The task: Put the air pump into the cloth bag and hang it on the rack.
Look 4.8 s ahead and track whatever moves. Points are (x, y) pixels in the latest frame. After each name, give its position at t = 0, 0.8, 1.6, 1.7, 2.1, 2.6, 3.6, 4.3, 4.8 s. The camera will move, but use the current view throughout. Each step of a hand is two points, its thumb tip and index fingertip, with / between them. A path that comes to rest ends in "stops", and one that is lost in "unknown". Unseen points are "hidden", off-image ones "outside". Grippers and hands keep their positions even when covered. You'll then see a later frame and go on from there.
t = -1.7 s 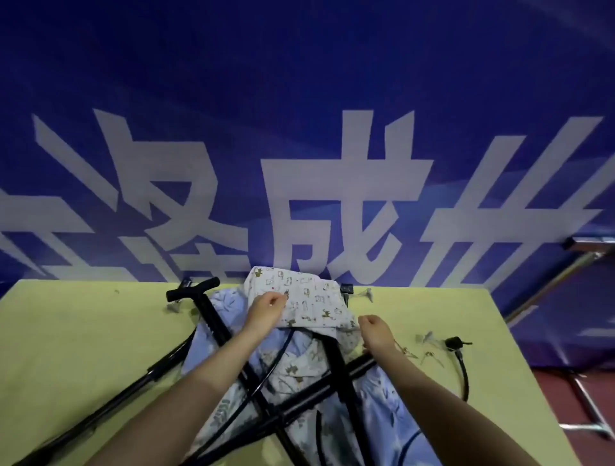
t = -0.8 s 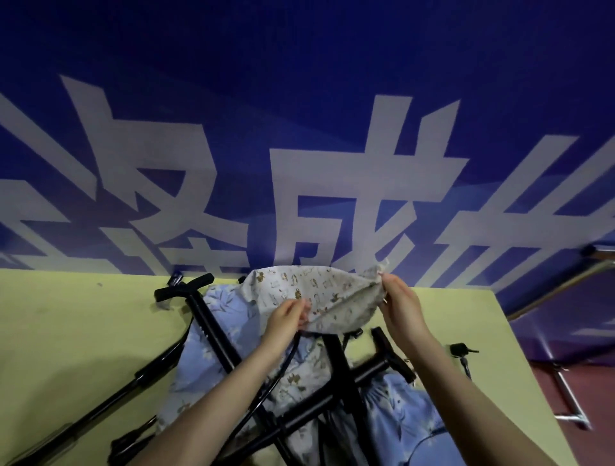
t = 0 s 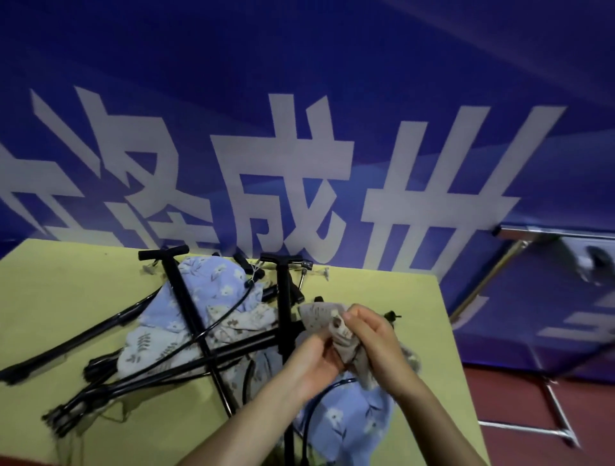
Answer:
white patterned drawstring cloth bag: (338, 338) (367, 350) (325, 344) (314, 349) (291, 352) (306, 330) (297, 369) (274, 392) (216, 310)
left hand: (343, 323)/(357, 327) (333, 289)/(344, 302) (293, 318)/(292, 299) (297, 331)/(291, 307) (288, 303)/(288, 307) (292, 287)/(304, 305) (285, 328)/(292, 331) (231, 355)/(242, 354) (199, 242)/(212, 253)
right hand: (337, 309)/(345, 332) (408, 322)/(408, 346) (366, 332)/(347, 336) (355, 339)/(339, 345) (377, 337)/(378, 337) (379, 332)/(377, 331) (317, 352)/(308, 364) (305, 413)/(308, 416) (281, 307)/(275, 310)

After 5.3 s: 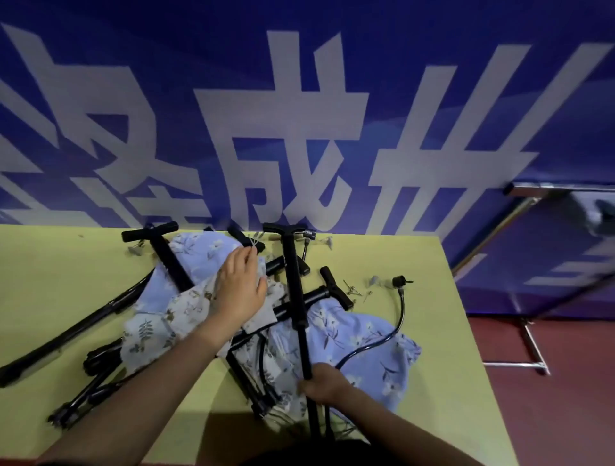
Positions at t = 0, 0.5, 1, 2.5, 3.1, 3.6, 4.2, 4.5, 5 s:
white patterned drawstring cloth bag: (207, 303) (223, 294) stops
black T-handle air pump with hose: (300, 327) (342, 313) (375, 272) (398, 216) (375, 216) (360, 225) (337, 256) (332, 259) (340, 264)
left hand: (262, 278)/(251, 253) (300, 295)/(292, 279) (380, 233)/(382, 243) (379, 165)/(379, 170) (377, 184)/(372, 186) (362, 199)/(368, 205) (353, 193)/(361, 201) (358, 189)/(361, 204) (394, 203)/(382, 210)
right hand: (298, 384)/(313, 386) (361, 365)/(364, 371) (429, 336)/(427, 331) (509, 277)/(506, 286) (472, 255)/(460, 259) (454, 250)/(431, 254) (374, 252)/(354, 275) (373, 240)/(368, 246) (439, 198)/(426, 202)

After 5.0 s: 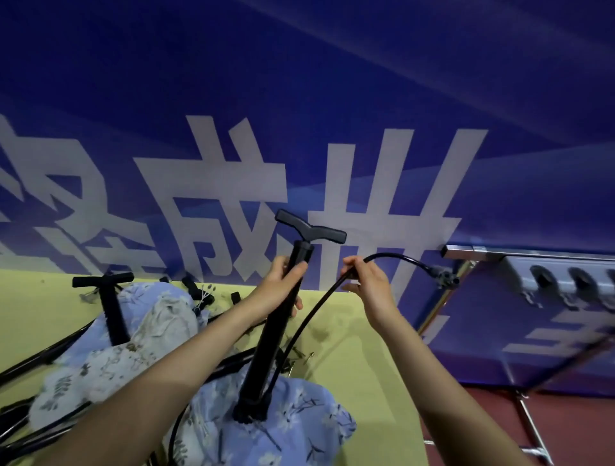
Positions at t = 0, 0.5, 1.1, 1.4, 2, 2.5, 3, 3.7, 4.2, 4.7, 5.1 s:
black T-handle air pump with hose: (277, 322) (279, 363) (240, 415) (245, 409) (233, 385) (228, 394) (236, 421) (219, 447) (267, 353) (305, 300) (319, 303)
left hand: (306, 263)/(299, 269) (311, 294)/(310, 306) (266, 322)/(276, 351) (261, 324)/(277, 352) (266, 303)/(269, 343) (290, 306)/(295, 325) (289, 321)/(295, 350) (251, 331)/(256, 353) (222, 293)/(245, 299) (230, 362)/(239, 363) (241, 362)/(263, 361)
right hand: (356, 260)/(342, 263) (353, 292)/(348, 286) (300, 304)/(299, 307) (282, 294)/(279, 297) (286, 278)/(281, 284) (303, 283)/(293, 301) (330, 311)/(307, 323) (307, 332)/(291, 349) (245, 361)/(257, 368) (268, 320)/(279, 323) (289, 313)/(280, 325)

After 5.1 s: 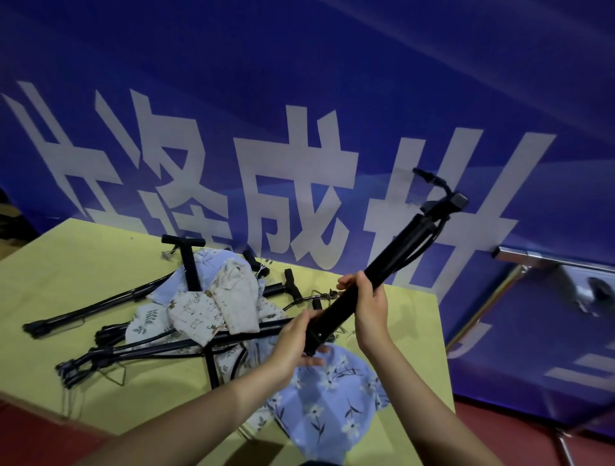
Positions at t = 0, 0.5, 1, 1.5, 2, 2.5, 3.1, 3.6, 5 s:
white patterned drawstring cloth bag: (216, 303) (216, 303) (220, 301) (229, 314) (235, 295) (314, 303) (336, 335) (317, 356) (330, 365)
black T-handle air pump with hose: (380, 269) (370, 283) (334, 272) (328, 267) (351, 269) (388, 264) (343, 274) (325, 300) (334, 339)
left hand: (307, 310)/(324, 313) (292, 301)/(290, 309) (250, 270)/(248, 274) (232, 275)/(215, 282) (245, 247)/(250, 251) (324, 243)/(331, 247) (323, 233)/(337, 239) (333, 250)/(324, 259) (354, 321)/(345, 322)
right hand: (354, 273)/(344, 282) (325, 287)/(327, 279) (294, 275)/(290, 274) (297, 264)/(295, 267) (313, 266)/(311, 269) (338, 273)/(343, 273) (351, 281)/(342, 281) (325, 308)/(327, 319) (371, 284)/(355, 281)

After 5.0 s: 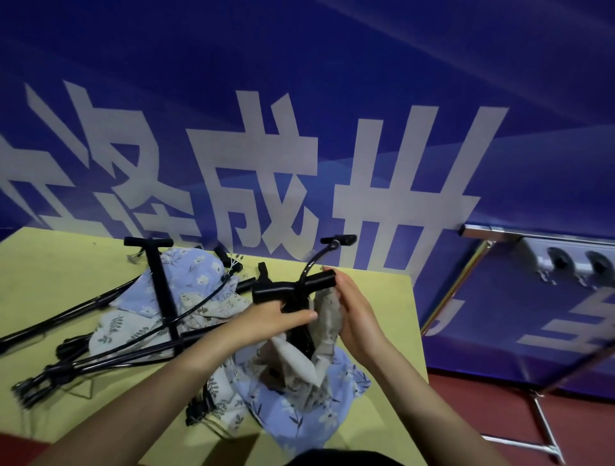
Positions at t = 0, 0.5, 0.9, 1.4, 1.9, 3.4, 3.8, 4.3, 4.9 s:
white patterned drawstring cloth bag: (300, 357) (303, 349) (296, 338) (302, 339) (309, 345) (312, 339) (311, 338) (313, 337) (311, 352)
black T-handle air pump with hose: (299, 331) (312, 318) (303, 302) (303, 302) (319, 306) (306, 300) (306, 300) (303, 293) (315, 314)
left hand: (318, 311)/(311, 313) (281, 314)/(277, 326) (262, 258)/(263, 274) (266, 247)/(277, 251) (284, 278)/(297, 267) (290, 257)/(296, 255) (293, 259)/(299, 258) (291, 271)/(297, 264) (295, 272)/(311, 260)
right hand: (332, 272)/(319, 271) (332, 265)/(321, 276) (324, 262)/(319, 273) (319, 266)/(313, 276) (345, 259)/(341, 277) (359, 301)/(369, 299) (356, 305)/(352, 317) (372, 261)/(365, 269) (336, 274)/(328, 263)

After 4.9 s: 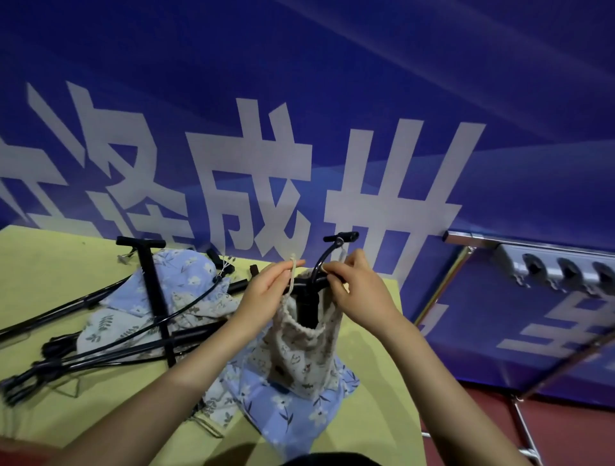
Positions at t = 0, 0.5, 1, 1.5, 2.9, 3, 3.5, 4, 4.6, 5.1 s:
white patterned drawstring cloth bag: (303, 346) (291, 358) (258, 341) (253, 331) (558, 327) (544, 323) (536, 331) (558, 350) (522, 318) (513, 342)
black T-handle air pump with hose: (307, 309) (302, 313) (262, 297) (269, 294) (544, 306) (553, 308) (532, 317) (543, 314) (520, 316) (520, 316)
left hand: (289, 269)/(304, 258) (286, 281)/(299, 265) (256, 269)/(265, 256) (274, 263)/(288, 250) (540, 278)/(523, 284) (545, 279)/(528, 284) (522, 284)/(527, 296) (540, 274)/(539, 285) (512, 284)/(512, 293) (504, 287)/(505, 287)
right hand: (328, 272)/(320, 263) (317, 282)/(310, 291) (266, 286)/(260, 278) (297, 259)/(297, 268) (565, 288)/(570, 300) (571, 287)/(572, 295) (533, 291)/(536, 293) (551, 277)/(555, 282) (524, 291)/(528, 292) (517, 292)/(512, 293)

